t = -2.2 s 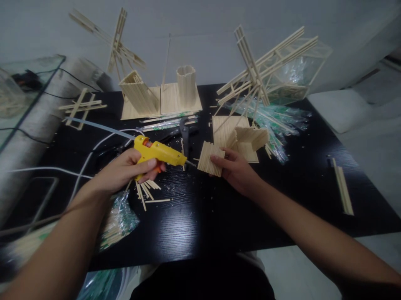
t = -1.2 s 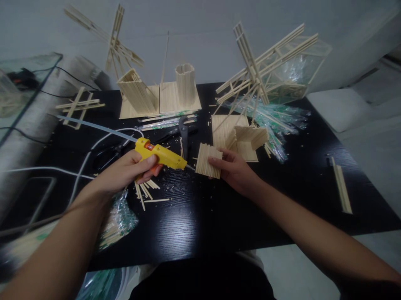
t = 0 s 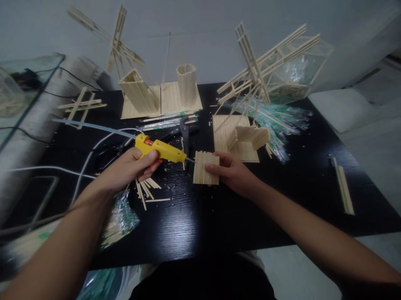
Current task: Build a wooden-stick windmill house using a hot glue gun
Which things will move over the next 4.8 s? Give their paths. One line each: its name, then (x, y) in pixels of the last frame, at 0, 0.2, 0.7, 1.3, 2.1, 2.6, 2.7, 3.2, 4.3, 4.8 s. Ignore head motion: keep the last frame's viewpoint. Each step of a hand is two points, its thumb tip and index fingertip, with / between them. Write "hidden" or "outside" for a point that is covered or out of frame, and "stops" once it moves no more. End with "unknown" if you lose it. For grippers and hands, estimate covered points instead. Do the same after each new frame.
yellow hot glue gun: (157, 149) (156, 147) (153, 143) (146, 134) (141, 138) stops
short wooden stick: hidden hidden hidden hidden hidden (160, 152) (160, 152) (163, 151) (179, 161) (187, 168)
left hand: (158, 151)/(150, 173) (157, 150)/(148, 172) (156, 145)/(152, 166) (148, 141)/(141, 147) (152, 155)/(151, 158) (149, 156)/(150, 158) (148, 158)/(150, 156) (159, 157)/(160, 157) (184, 162)/(177, 153) (189, 169)/(189, 161)

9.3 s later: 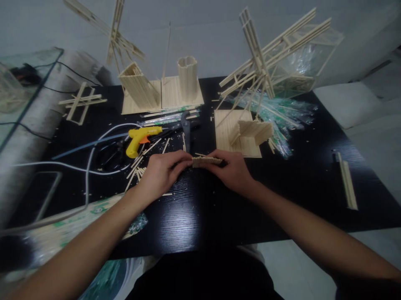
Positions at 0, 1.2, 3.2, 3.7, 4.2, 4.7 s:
yellow hot glue gun: (142, 133) (142, 133) (161, 148) (163, 152) (163, 149) (162, 147)
small panel of glued sticks: (207, 162) (208, 167) (215, 155) (214, 157) (213, 159) (211, 162)
left hand: (191, 162)/(192, 162) (198, 186)/(198, 153) (161, 155)/(164, 172) (164, 158)/(160, 177) (164, 155)/(157, 175) (164, 154)/(155, 175)
right hand: (198, 164)/(202, 164) (202, 169)/(204, 158) (213, 148)/(213, 146) (212, 150)/(212, 147) (210, 153)/(211, 150) (208, 156)/(208, 152)

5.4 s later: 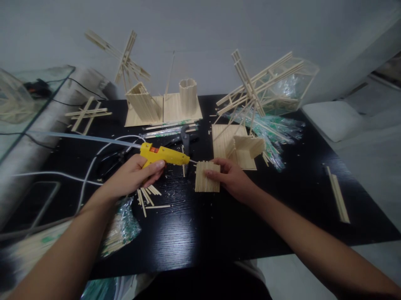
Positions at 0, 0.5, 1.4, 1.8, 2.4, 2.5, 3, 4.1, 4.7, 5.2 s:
yellow hot glue gun: (162, 155) (141, 138) (146, 146) stops
short wooden stick: (184, 167) (184, 167) (184, 167) (175, 170) (181, 172) (187, 175) (191, 177) (192, 177) hidden hidden
left hand: (164, 162)/(151, 183) (150, 147)/(143, 158) (175, 171)/(183, 169) (173, 170)/(177, 172) (183, 169)/(184, 167) (189, 173)/(189, 172) (194, 175)/(192, 174) (195, 175)/(193, 174) (170, 153)/(168, 166) (190, 176)/(191, 173)

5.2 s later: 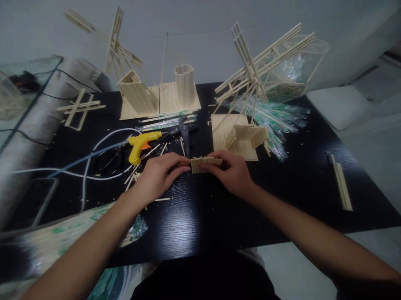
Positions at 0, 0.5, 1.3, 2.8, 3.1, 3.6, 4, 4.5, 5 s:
small panel of glued sticks: (206, 165) (206, 167) (206, 168) (210, 161) (208, 163) (206, 164) (204, 168) (200, 168) (199, 170)
left hand: (189, 168)/(190, 165) (189, 170)/(191, 171) (189, 172)/(192, 173) (185, 163)/(188, 162) (194, 170)/(192, 164) (193, 171)/(192, 171) (191, 166)/(189, 167) (189, 161)/(186, 161) (188, 160)/(186, 162)
right hand: (201, 165)/(204, 161) (198, 170)/(201, 166) (197, 170)/(203, 171) (201, 165)/(209, 164) (199, 168)/(207, 165) (200, 168)/(208, 160) (201, 166)/(206, 160) (204, 161)/(207, 159) (204, 161)/(208, 162)

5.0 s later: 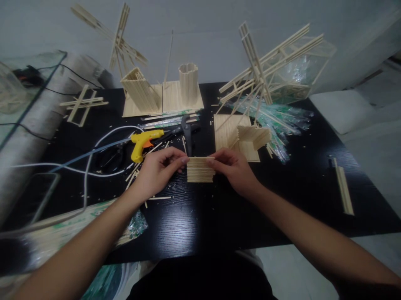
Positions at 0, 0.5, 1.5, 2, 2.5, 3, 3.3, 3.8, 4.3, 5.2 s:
small panel of glued sticks: (200, 169) (199, 168) (203, 166) (203, 166) (203, 167) (202, 168) (200, 171) (196, 173) (196, 175) (190, 169)
left hand: (190, 159)/(188, 162) (187, 158)/(186, 161) (156, 135)/(155, 150) (153, 132)/(151, 135) (153, 133)/(152, 149) (171, 144)/(170, 147) (176, 150)/(173, 157) (195, 168)/(187, 173) (193, 169)/(184, 175) (187, 163)/(177, 170)
right hand: (206, 161)/(210, 162) (205, 161)/(207, 161) (209, 156)/(211, 156) (209, 156)/(210, 156) (209, 156)/(210, 157) (208, 158)/(209, 157) (206, 160)/(207, 159) (202, 164)/(203, 162) (205, 168)/(206, 157) (219, 150)/(220, 152)

